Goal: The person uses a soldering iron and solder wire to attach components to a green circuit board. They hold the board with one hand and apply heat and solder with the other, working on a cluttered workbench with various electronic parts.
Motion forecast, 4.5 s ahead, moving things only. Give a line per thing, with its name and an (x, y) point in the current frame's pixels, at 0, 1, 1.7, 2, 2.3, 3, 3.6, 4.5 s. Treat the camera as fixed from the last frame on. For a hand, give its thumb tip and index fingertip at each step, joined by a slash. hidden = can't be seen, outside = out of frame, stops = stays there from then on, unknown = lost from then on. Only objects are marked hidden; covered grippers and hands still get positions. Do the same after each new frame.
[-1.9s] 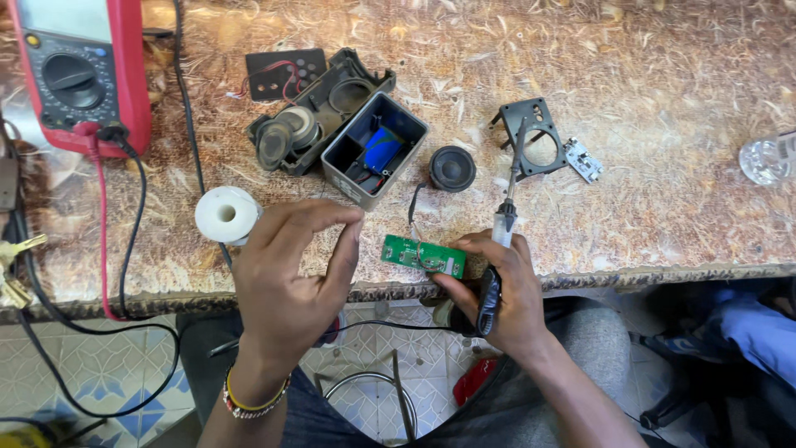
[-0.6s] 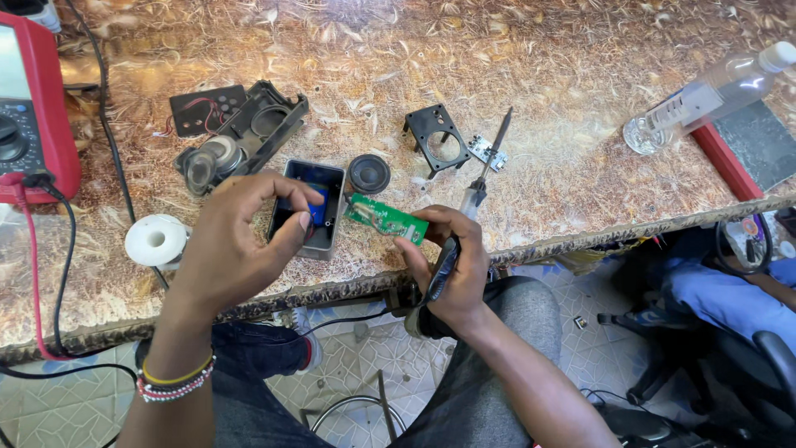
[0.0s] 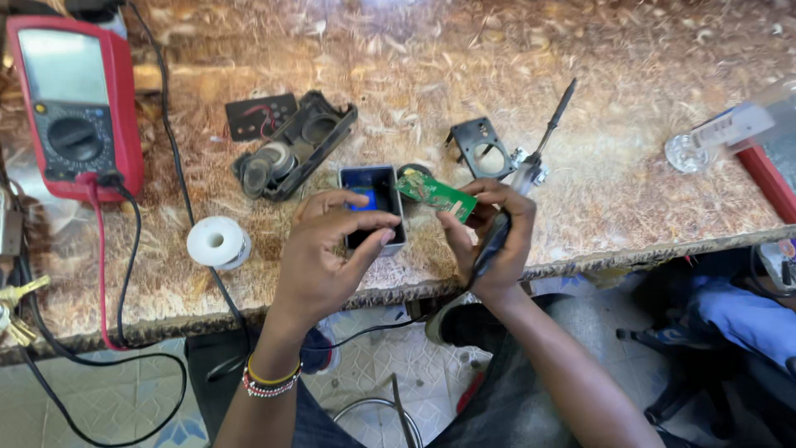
green circuit board: (437, 195) (443, 200) (467, 197) (450, 197) (443, 192) (442, 192) (443, 194) (420, 209)
soldering iron: (526, 174) (490, 171) (553, 166) (521, 158) (517, 160) (512, 157) (511, 156) (483, 172)
grey speaker box with blue battery: (371, 209) (364, 191) (366, 194) (373, 194) (376, 194) (367, 193) stops
left hand: (387, 234)/(392, 222) (391, 217)/(403, 179) (399, 223)/(403, 192) (401, 223)/(402, 192) (405, 236)/(399, 185) (390, 225)/(391, 194) (384, 210)/(384, 200) (397, 216)/(390, 209)
right hand: (445, 216)/(484, 196) (454, 222)/(479, 196) (488, 202)/(518, 196) (469, 202)/(498, 185) (461, 198)/(490, 182) (457, 196)/(492, 180) (456, 195)/(493, 180) (435, 215)/(460, 197)

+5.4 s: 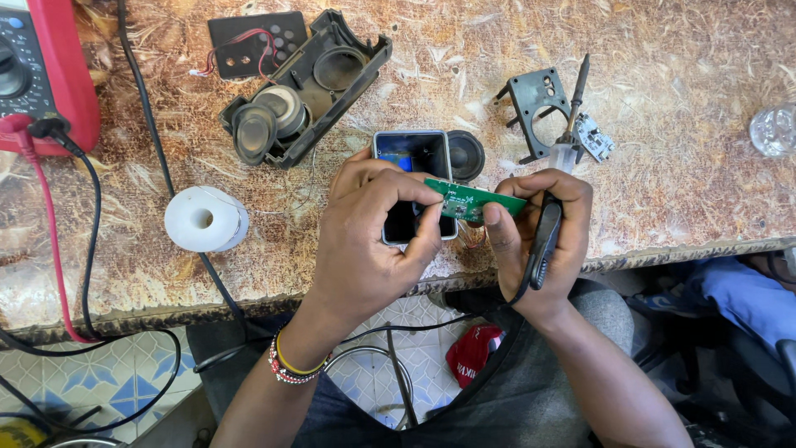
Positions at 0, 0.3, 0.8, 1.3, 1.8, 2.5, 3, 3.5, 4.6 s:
soldering iron: (563, 157) (569, 157) (654, 186) (648, 230) (630, 216) (639, 245) (630, 241) (637, 250) (518, 178)
right hand: (494, 210)/(527, 187) (496, 210)/(529, 187) (642, 297)/(658, 205) (687, 286)/(667, 241) (692, 243)/(663, 218) (680, 275)/(635, 273) (677, 264)/(634, 270) (692, 286)/(667, 245) (472, 223)/(485, 206)

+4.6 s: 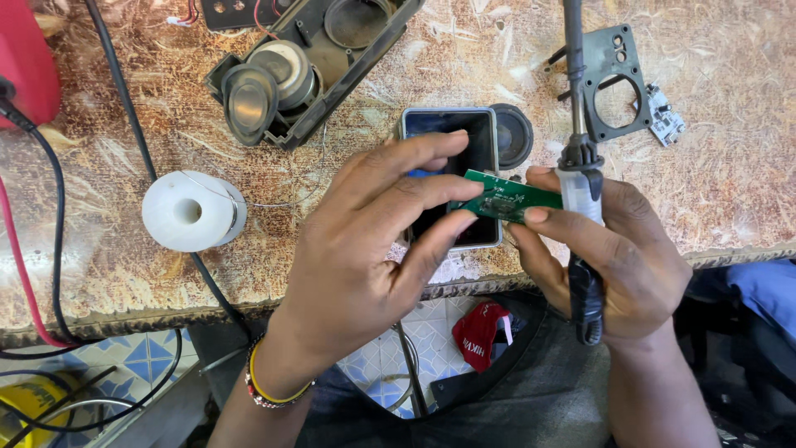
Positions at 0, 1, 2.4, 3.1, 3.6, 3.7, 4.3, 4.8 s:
green circuit board: (510, 200) (524, 187) (518, 188) (510, 192) (510, 197) (510, 197) (504, 213) (510, 228)
soldering iron: (581, 174) (596, 157) (582, 158) (570, 162) (573, 169) (579, 171) (572, 186) (574, 198)
grey speaker box with blue battery: (450, 175) (440, 195) (441, 201) (440, 206) (440, 209) (445, 210) (451, 207) (453, 210)
left hand: (469, 215)/(474, 185) (441, 230)/(440, 220) (466, 257)/(466, 233) (478, 258)/(492, 248) (472, 245)/(480, 231) (484, 237)/(480, 226) (494, 218)/(486, 220) (486, 222)/(478, 220)
right hand: (513, 225)/(535, 208) (528, 213)/(553, 193) (516, 216)/(539, 193) (506, 222)/(533, 197) (509, 227)/(532, 202) (509, 227)/(538, 203) (504, 241)/(527, 218) (497, 251)/(533, 238)

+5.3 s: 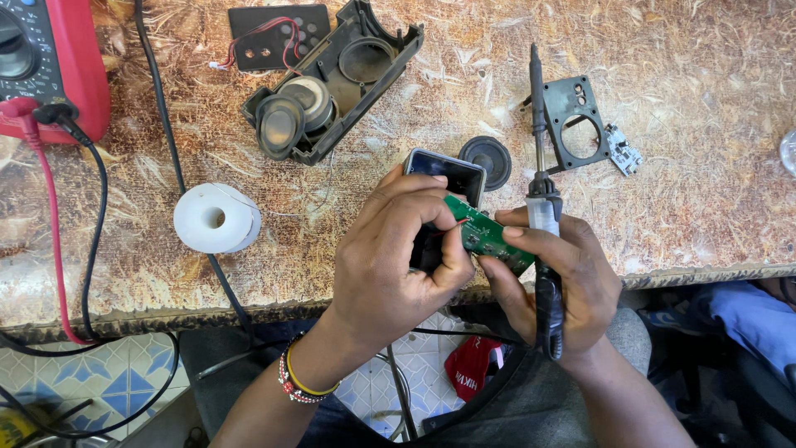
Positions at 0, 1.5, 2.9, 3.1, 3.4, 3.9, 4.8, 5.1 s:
soldering iron: (544, 204) (547, 212) (563, 227) (661, 240) (679, 271) (643, 286) (638, 281) (641, 304)
left hand: (451, 219)/(448, 222) (469, 228)/(452, 232) (469, 231)/(447, 243) stops
right hand: (485, 259)/(514, 234) (495, 254)/(513, 241) (539, 279)/(544, 240) (685, 259)/(607, 240) (766, 315)/(690, 291) (749, 323)/(697, 283) (724, 285)/(682, 289) (641, 299)/(732, 311)

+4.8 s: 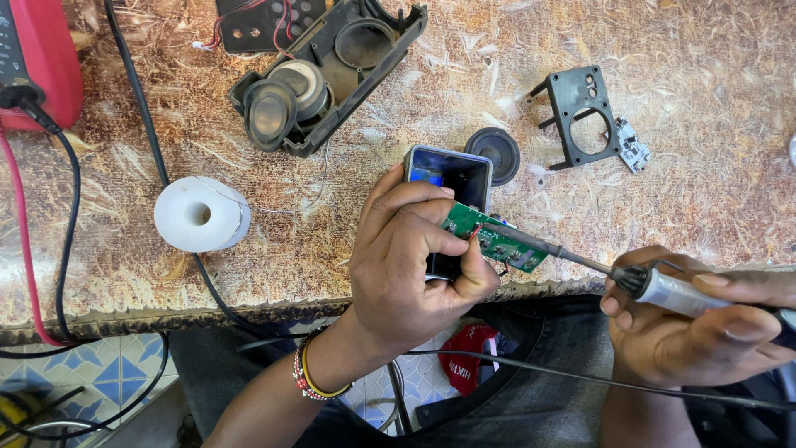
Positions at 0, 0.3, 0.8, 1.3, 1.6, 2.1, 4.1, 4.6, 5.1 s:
green circuit board: (495, 238) (498, 238) (496, 240) (497, 236) (497, 231) (499, 234) (517, 276) stops
soldering iron: (650, 286) (649, 308) (664, 309) (683, 245) (607, 203) (688, 228) hidden hidden hidden
left hand: (476, 236)/(450, 247) (473, 235)/(449, 246) (473, 236)/(448, 247) (470, 232)/(447, 245) (470, 229)/(449, 238) (488, 249)/(463, 219) unknown
right hand: (745, 296)/(695, 295) (648, 302)/(747, 319) (691, 297)/(735, 345) (652, 278)/(604, 259) (517, 284)/(563, 239) (591, 279)/(639, 252) (507, 353)/(537, 303) (515, 352)/(533, 309) (547, 334)/(586, 280)

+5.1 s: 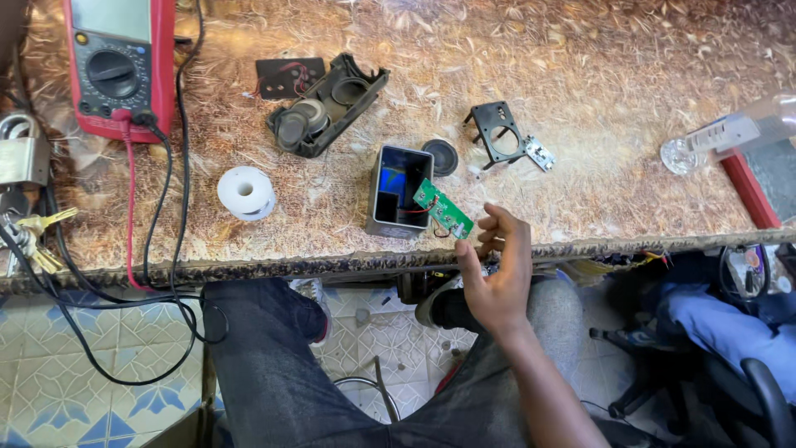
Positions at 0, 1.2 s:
right hand: (462, 239)/(486, 208) (479, 203)/(471, 186)

